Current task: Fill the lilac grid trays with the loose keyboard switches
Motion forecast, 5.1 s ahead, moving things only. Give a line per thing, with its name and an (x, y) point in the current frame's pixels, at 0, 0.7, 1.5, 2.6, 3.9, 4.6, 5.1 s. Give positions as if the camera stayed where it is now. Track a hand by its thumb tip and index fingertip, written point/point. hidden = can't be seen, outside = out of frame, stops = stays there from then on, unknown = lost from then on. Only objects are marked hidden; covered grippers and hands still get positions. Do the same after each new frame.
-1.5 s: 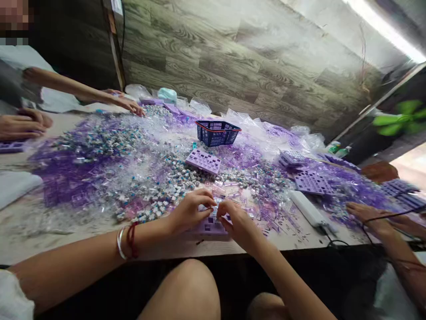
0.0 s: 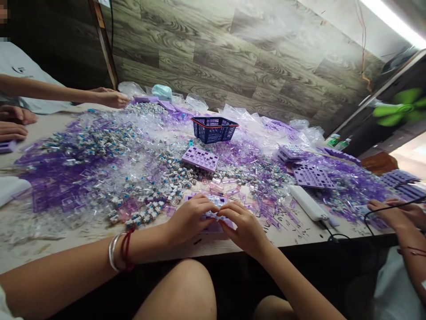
left hand: (216, 217)/(219, 214) (215, 217)/(213, 219) (216, 219)/(213, 224) (173, 202)/(169, 203) (201, 204)/(203, 200) (205, 206)/(206, 201) (206, 207)/(207, 202)
right hand: (221, 219)/(217, 218) (221, 219)/(218, 225) (220, 218)/(217, 230) (178, 197)/(177, 198) (210, 218)/(204, 219) (213, 216)/(209, 219) (212, 215)/(208, 219)

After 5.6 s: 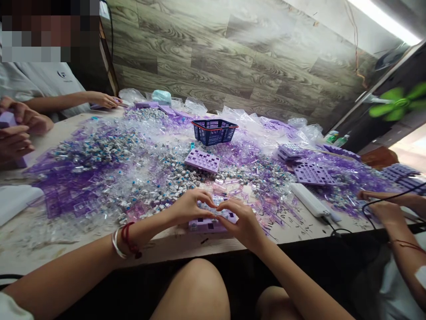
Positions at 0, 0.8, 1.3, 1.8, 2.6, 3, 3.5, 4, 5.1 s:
left hand: (217, 216)/(216, 211) (216, 220)/(212, 217) (213, 218)/(204, 222) (214, 217)/(206, 224) (213, 218)/(207, 227) (211, 221)/(207, 228) (203, 198)/(201, 205) (169, 179)/(175, 181) (169, 179)/(181, 176)
right hand: (219, 215)/(217, 213) (218, 219)/(216, 221) (217, 219)/(217, 227) (218, 219)/(217, 226) (217, 218)/(218, 229) (217, 220)/(217, 230) (209, 195)/(206, 198) (194, 192)/(187, 191) (203, 195)/(199, 190)

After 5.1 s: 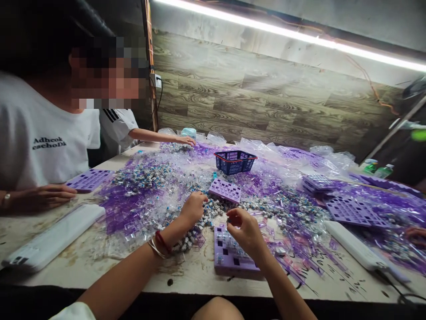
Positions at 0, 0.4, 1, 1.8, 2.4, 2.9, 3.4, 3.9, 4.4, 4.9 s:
left hand: (198, 205)/(207, 203) (198, 204)/(208, 200) (206, 201)/(212, 201) (206, 209)/(216, 210) (209, 208)/(216, 212) (236, 245)/(248, 245) (223, 243)/(235, 244) stops
right hand: (230, 224)/(227, 219) (244, 245)/(237, 242) (240, 259)/(233, 256) (266, 253)/(260, 249) (264, 249)/(256, 250) (263, 220)/(253, 215) (250, 213)/(241, 212) (243, 215)/(243, 212) (262, 243)/(258, 234) (257, 256)/(253, 249)

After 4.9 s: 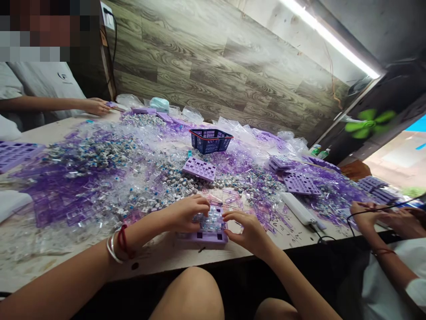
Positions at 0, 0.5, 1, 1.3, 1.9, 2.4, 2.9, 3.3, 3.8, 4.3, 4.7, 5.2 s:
lilac grid tray: (205, 228) (205, 228) (205, 228) (205, 228) (205, 228) (205, 228) (210, 221) (210, 220) (206, 222) (203, 232) (204, 227) (201, 227)
left hand: (195, 223)/(206, 220) (198, 223)/(206, 220) (212, 235)/(227, 230) (210, 228)/(222, 224) (212, 231)/(223, 230) (217, 230)/(224, 220) (218, 225)/(223, 210) (221, 226)/(222, 197) (219, 225)/(218, 203) (214, 241)/(216, 218) (220, 231)/(218, 216) (176, 181)/(182, 180)
right hand: (226, 229)/(223, 223) (225, 230)/(221, 225) (223, 228)/(222, 231) (223, 228)/(223, 232) (224, 229)/(223, 231) (226, 225)/(226, 218) (219, 210)/(214, 214) (219, 209)/(216, 211) (231, 213)/(228, 213) (238, 217)/(229, 210) (233, 197)/(225, 190) (230, 191)/(226, 192)

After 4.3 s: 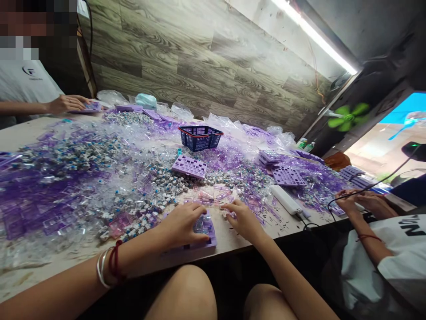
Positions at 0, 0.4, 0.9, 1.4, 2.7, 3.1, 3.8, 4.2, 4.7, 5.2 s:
left hand: (205, 238)/(207, 215) (210, 228)/(209, 213) (164, 182)/(171, 180) (165, 201)/(170, 200) (190, 233)/(189, 239) (193, 239)/(192, 231) (188, 239)/(190, 234) (191, 237)/(189, 242) (189, 240)/(189, 238) (158, 196)/(164, 194)
right hand: (229, 212)/(220, 207) (224, 194)/(216, 187) (221, 188)/(217, 189) (220, 202)/(214, 194) (234, 216)/(223, 211) (219, 224)/(217, 217) (200, 240)/(195, 241) (200, 237)/(201, 249) (207, 233)/(199, 240) (222, 218)/(214, 211)

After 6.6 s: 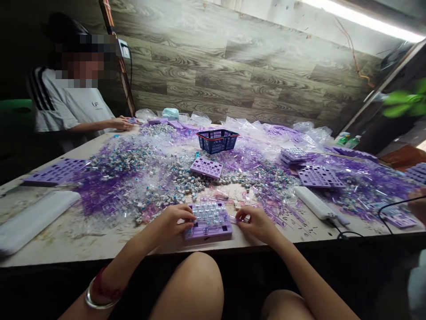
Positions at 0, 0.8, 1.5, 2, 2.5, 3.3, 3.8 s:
left hand: (193, 223)/(197, 223) (193, 222)/(197, 229) (195, 220)/(193, 234) (196, 220)/(202, 210) (188, 223)/(197, 219) (186, 230)/(199, 227) (188, 230)/(197, 228)
right hand: (241, 221)/(237, 222) (242, 222)/(237, 222) (242, 222)/(236, 221) (213, 222)/(207, 217) (205, 225)/(197, 223) (205, 227)/(199, 230) (206, 227)/(203, 233)

